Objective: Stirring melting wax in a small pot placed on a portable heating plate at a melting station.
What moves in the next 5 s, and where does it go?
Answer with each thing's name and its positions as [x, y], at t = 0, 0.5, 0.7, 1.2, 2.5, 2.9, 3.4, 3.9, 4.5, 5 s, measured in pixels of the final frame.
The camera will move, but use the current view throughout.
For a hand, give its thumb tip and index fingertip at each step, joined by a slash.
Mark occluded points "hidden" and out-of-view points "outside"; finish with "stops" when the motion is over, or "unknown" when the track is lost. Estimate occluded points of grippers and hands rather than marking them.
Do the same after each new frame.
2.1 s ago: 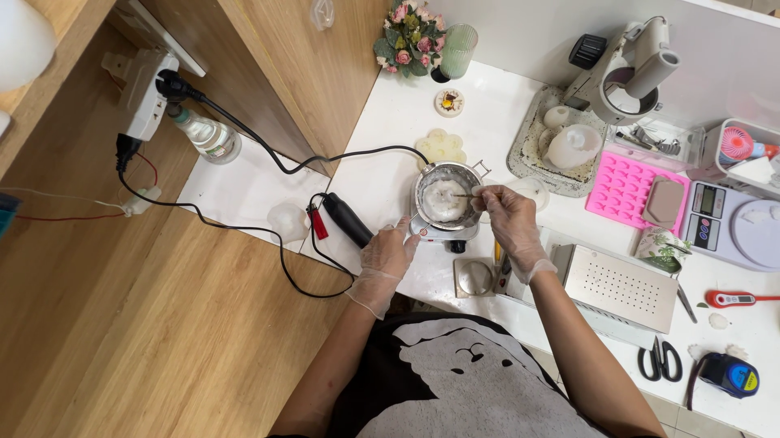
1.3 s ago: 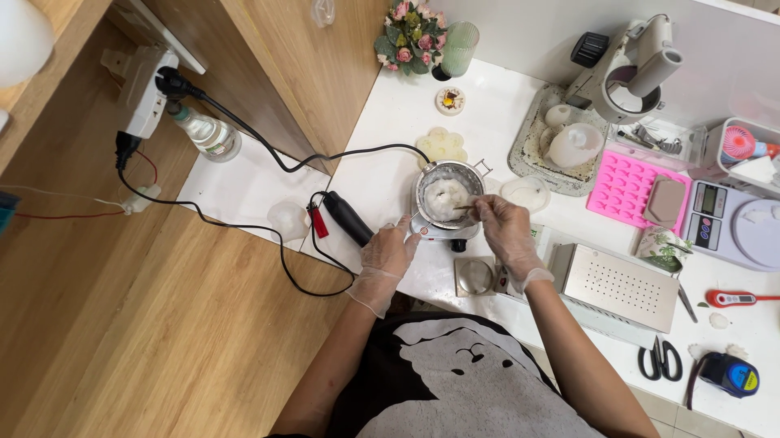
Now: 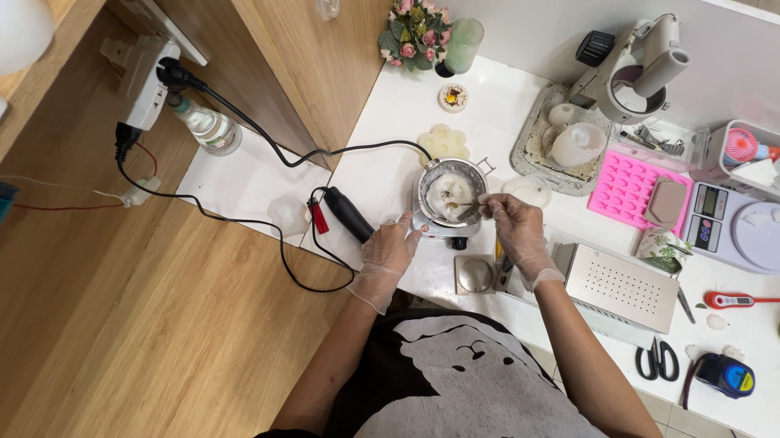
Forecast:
small gold metal spoon: [469, 204] [472, 207] [470, 206] [467, 199] [482, 202] [473, 188] [476, 183] [473, 192] [465, 191] [458, 188]
right hand: [490, 202]/[481, 202] [488, 202]/[483, 202] [483, 199]/[479, 198] [483, 199]/[479, 196] [498, 204]/[489, 203] [484, 186]/[481, 184] [489, 180]/[485, 179] [485, 189]/[478, 190] [475, 199]/[471, 193] [471, 202]/[464, 191]

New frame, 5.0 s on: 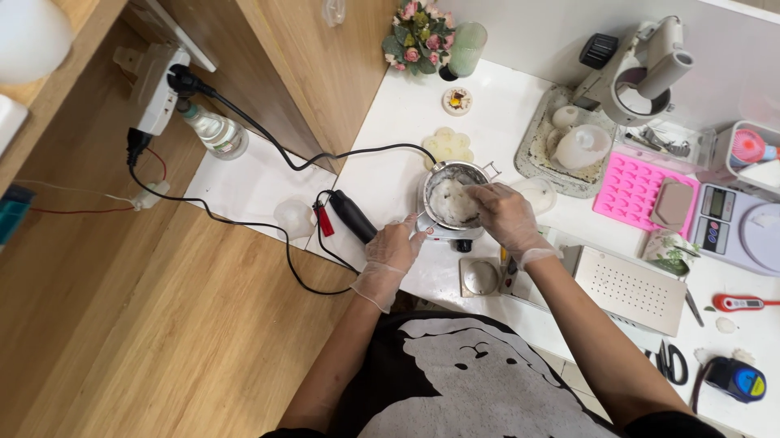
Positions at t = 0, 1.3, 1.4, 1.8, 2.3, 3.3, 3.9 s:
small gold metal spoon: [463, 186] [460, 183] [462, 182] [461, 179] [460, 180] [454, 165] [458, 181]
left hand: [424, 232]/[414, 214] [427, 232]/[417, 215] [428, 233]/[416, 215] [426, 233]/[417, 215] [428, 231]/[418, 215] [421, 216]/[412, 202] [425, 230]/[418, 214]
right hand: [476, 200]/[469, 189] [470, 195]/[463, 188] [472, 193]/[465, 187] [475, 190]/[466, 184] [472, 189]/[464, 184] [470, 161]/[460, 165] [476, 173]/[467, 180]

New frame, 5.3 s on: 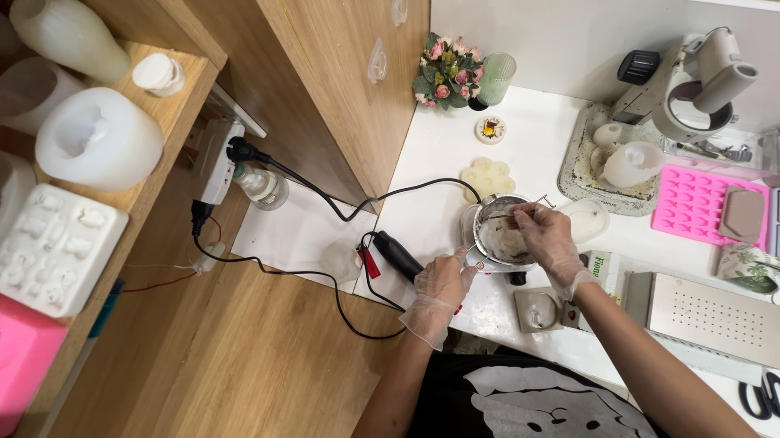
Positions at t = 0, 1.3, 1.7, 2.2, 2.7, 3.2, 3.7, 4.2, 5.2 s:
small gold metal spoon: [503, 217] [527, 204] [523, 217] [525, 218] [520, 211] [525, 215] [529, 213] [541, 207] [537, 213]
left hand: [477, 269]/[466, 251] [483, 273]/[470, 255] [485, 274]/[470, 258] stops
right hand: [517, 213]/[510, 213] [534, 211]/[528, 203] [534, 228]/[530, 217] [530, 226]/[528, 217] [530, 224]/[526, 214] [532, 231]/[530, 222] [537, 225]/[536, 219] [557, 211]/[549, 209] [547, 207]/[542, 207]

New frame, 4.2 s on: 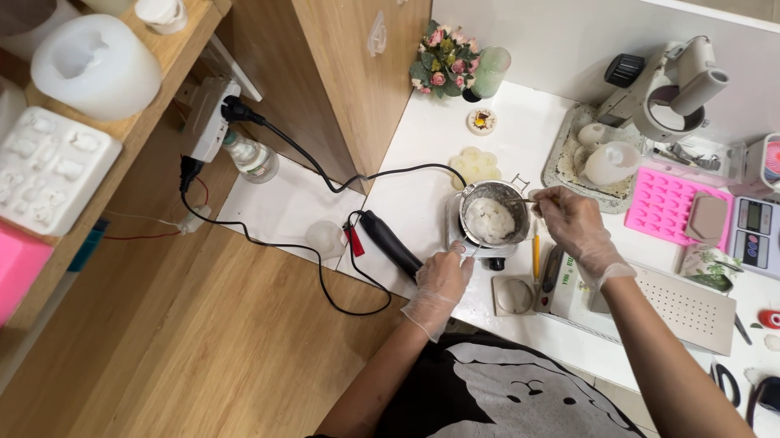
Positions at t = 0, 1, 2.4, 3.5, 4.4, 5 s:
small gold metal spoon: [526, 200] [521, 205] [521, 223] [521, 223] [511, 220] [495, 223]
left hand: [472, 258]/[460, 248] [471, 258]/[459, 244] [460, 263]/[438, 231] [435, 272]/[426, 252] [446, 269]/[445, 242] [445, 268]/[447, 241]
right hand: [540, 202]/[533, 200] [531, 198]/[527, 198] [546, 228]/[588, 206] [499, 266]/[485, 266] [543, 210]/[528, 216] [528, 196]/[514, 210]

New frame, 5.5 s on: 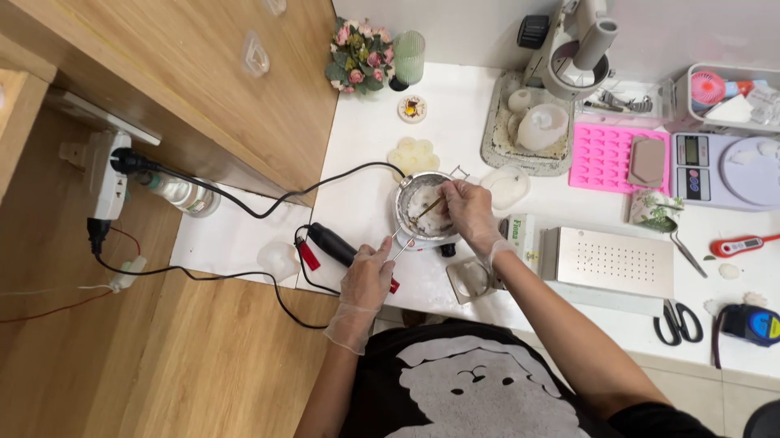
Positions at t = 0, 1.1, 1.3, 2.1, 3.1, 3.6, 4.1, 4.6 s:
right hand: [446, 185]/[439, 198] [449, 187]/[438, 198] [449, 184]/[436, 195] [437, 181]/[432, 197] [447, 189]/[438, 202] [447, 182]/[440, 197] [423, 191]/[424, 201] [433, 190]/[432, 203]

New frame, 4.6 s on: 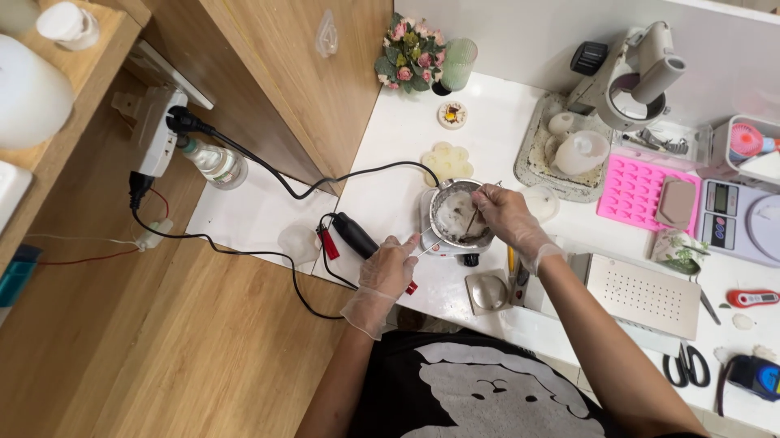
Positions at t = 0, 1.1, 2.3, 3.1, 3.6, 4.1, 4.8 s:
small gold metal spoon: [474, 215] [495, 205] [491, 213] [483, 217] [488, 201] [473, 209] [472, 208]
right hand: [475, 195]/[471, 208] [523, 197]/[509, 200] [515, 212]/[506, 212] [516, 209]/[508, 212] [519, 191]/[512, 196] [499, 203]/[495, 205] [496, 201]/[497, 203]

